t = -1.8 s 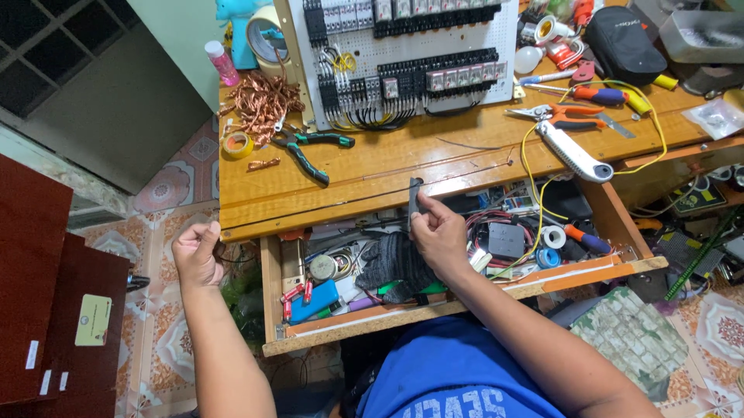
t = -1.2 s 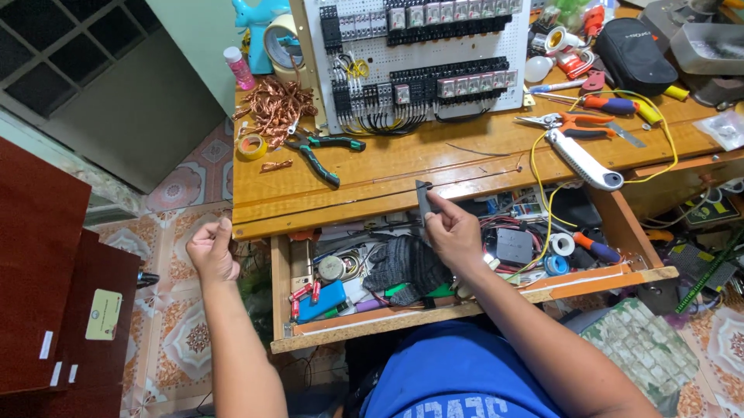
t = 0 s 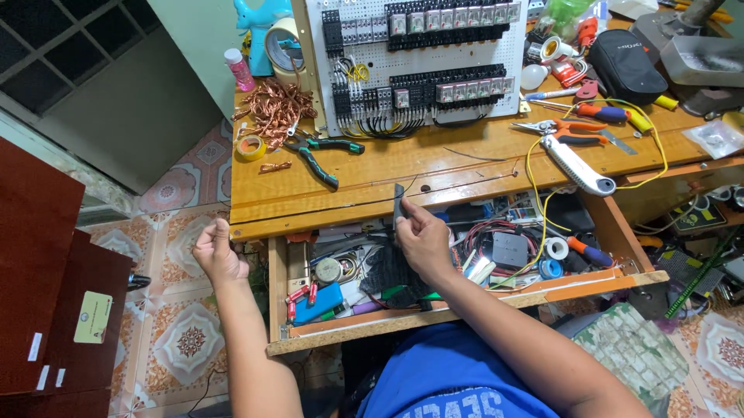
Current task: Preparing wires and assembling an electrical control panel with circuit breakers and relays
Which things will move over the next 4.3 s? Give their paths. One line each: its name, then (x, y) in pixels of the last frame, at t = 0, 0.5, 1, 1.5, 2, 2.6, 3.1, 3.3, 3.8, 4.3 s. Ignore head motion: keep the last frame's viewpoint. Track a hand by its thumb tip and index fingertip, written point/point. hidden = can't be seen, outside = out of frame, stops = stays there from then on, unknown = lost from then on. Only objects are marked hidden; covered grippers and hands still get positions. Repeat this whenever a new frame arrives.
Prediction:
dark flat utility blade: (399, 203) (338, 228) (422, 143) (442, 140) (421, 167) (417, 167) (420, 168) stops
thin black insulation strip: (409, 187) (409, 187) (397, 185) (411, 166) stops
right hand: (400, 221)/(401, 201) (341, 249)/(338, 220) (424, 164)/(420, 161) (441, 158)/(434, 159) (423, 179)/(419, 183) stops

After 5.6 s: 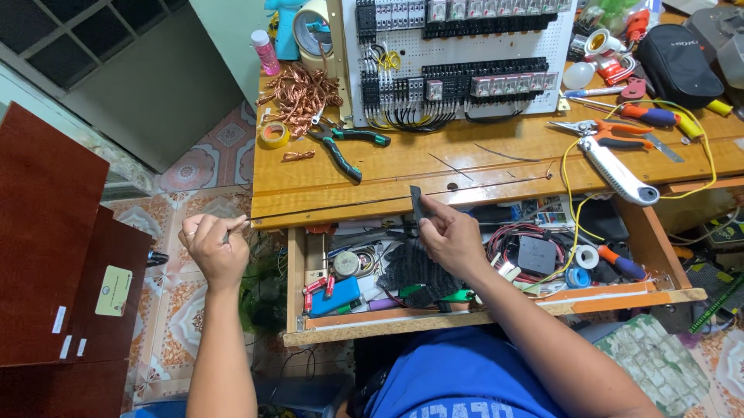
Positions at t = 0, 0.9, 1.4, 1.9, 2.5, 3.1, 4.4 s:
dark flat utility blade: (417, 206) (418, 205) (416, 205) (394, 207) (416, 199) (417, 194) (390, 203)
right hand: (424, 222)/(419, 199) (425, 224)/(423, 197) (422, 224)/(420, 203) (397, 228)/(394, 199) (419, 217)/(418, 194) (421, 212)/(419, 188) (392, 228)/(388, 201)

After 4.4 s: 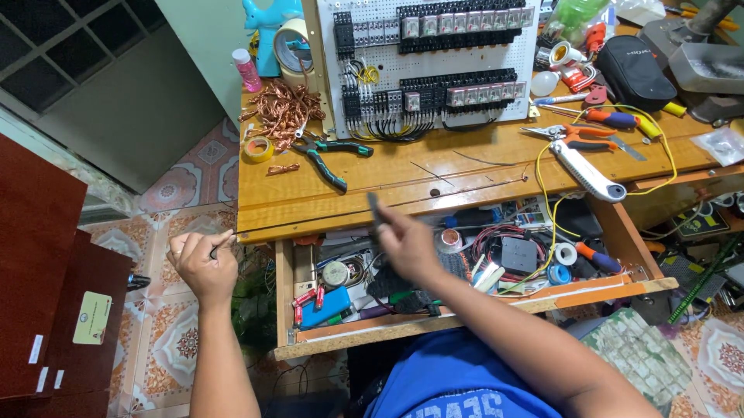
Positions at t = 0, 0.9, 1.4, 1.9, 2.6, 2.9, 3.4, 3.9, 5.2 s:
dark flat utility blade: (375, 210) (398, 207) (395, 201) (398, 200) (390, 200) (385, 200) (370, 202) (353, 205) (351, 209)
right hand: (378, 234)/(373, 208) (405, 225)/(408, 201) (401, 216)/(399, 198) (405, 216)/(403, 199) (391, 215)/(390, 197) (386, 216)/(385, 197) (372, 218)/(372, 199) (356, 221)/(355, 205) (352, 226)/(351, 205)

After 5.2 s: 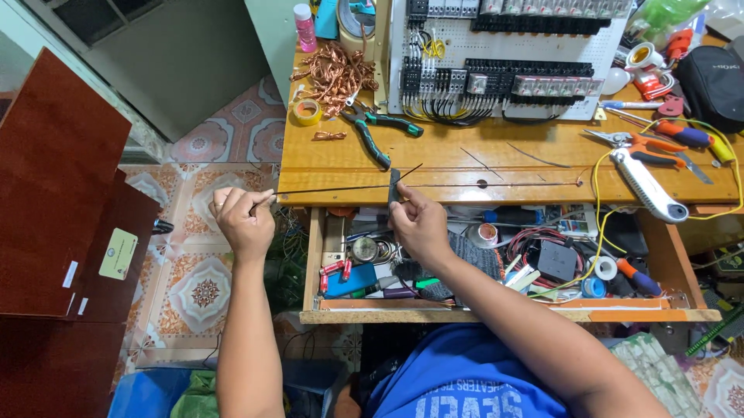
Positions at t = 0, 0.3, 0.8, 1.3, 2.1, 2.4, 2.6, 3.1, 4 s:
dark flat utility blade: (394, 188) (398, 198) (392, 189) (354, 188) (379, 158) (457, 129) (501, 109) (491, 154) (416, 190)
long black-insulated copper wire: (418, 186) (424, 191) (420, 183) (423, 191) (422, 197) (423, 216) (434, 219) (437, 188) (431, 188)
thin black insulation strip: (410, 172) (410, 172) (410, 172) (410, 172) (451, 175) (475, 163) (487, 156) (510, 145) (510, 145)
left hand: (272, 187)/(270, 197) (272, 188)/(270, 198) (274, 189)/(271, 198) (274, 192)/(271, 195) (273, 208)/(272, 209) (274, 236)/(270, 235) (285, 233)/(278, 229) (285, 188)/(278, 196) (270, 186)/(268, 192)
right hand: (394, 205)/(395, 184) (404, 219)/(403, 192) (395, 210)/(395, 183) (359, 210)/(357, 176) (387, 173)/(386, 179) (460, 148)/(455, 152) (507, 129)/(506, 136) (494, 168)/(489, 167) (416, 211)/(416, 216)

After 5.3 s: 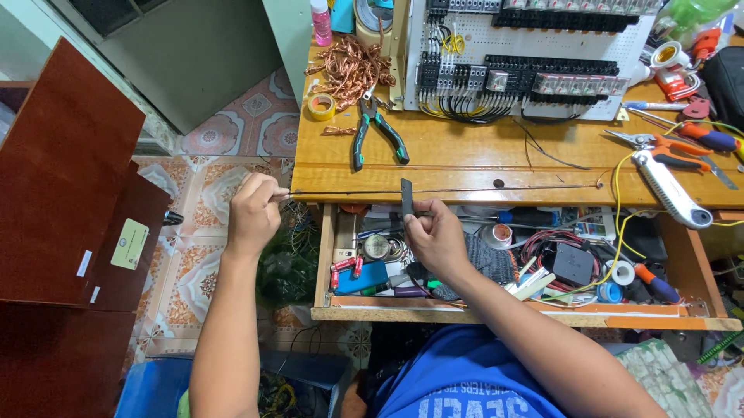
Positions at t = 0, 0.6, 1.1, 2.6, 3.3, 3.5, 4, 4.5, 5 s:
dark flat utility blade: (407, 199) (402, 199) (404, 202) (402, 197) (409, 196) (408, 194) (407, 192) (400, 192) (388, 192)
right hand: (407, 218)/(408, 210) (399, 219)/(399, 210) (411, 216)/(401, 223) (405, 218)/(408, 226) (411, 214)/(411, 189) (413, 211)/(414, 186) (410, 209)/(411, 184) (401, 210)/(402, 185) (388, 210)/(389, 185)

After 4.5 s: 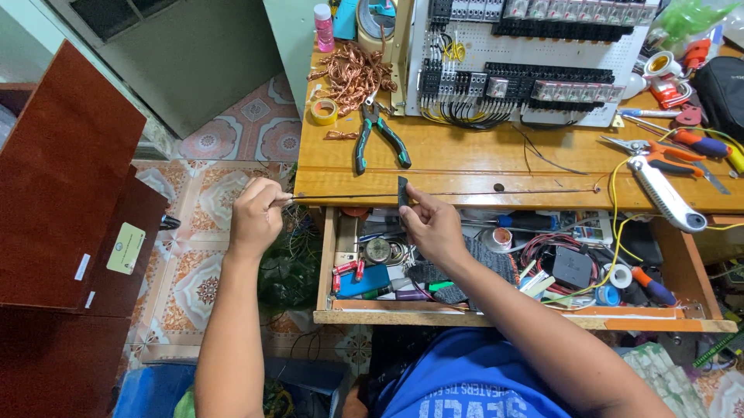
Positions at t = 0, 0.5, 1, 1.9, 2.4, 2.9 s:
dark flat utility blade: (402, 195) (391, 194) (370, 195) (304, 206) (372, 109) (474, 136)
long black-insulated copper wire: (442, 194) (441, 194) (441, 195) (432, 199) (423, 204) (410, 224)
left hand: (288, 193)/(284, 201) (287, 192)/(285, 201) (289, 194)/(285, 201) (271, 199)/(263, 201) (250, 213)/(241, 217) (232, 245)/(231, 251)
right hand: (404, 212)/(404, 188) (390, 212)/(392, 188) (369, 212)/(371, 188) (304, 228)/(301, 198) (377, 123)/(379, 96) (492, 142)/(491, 117)

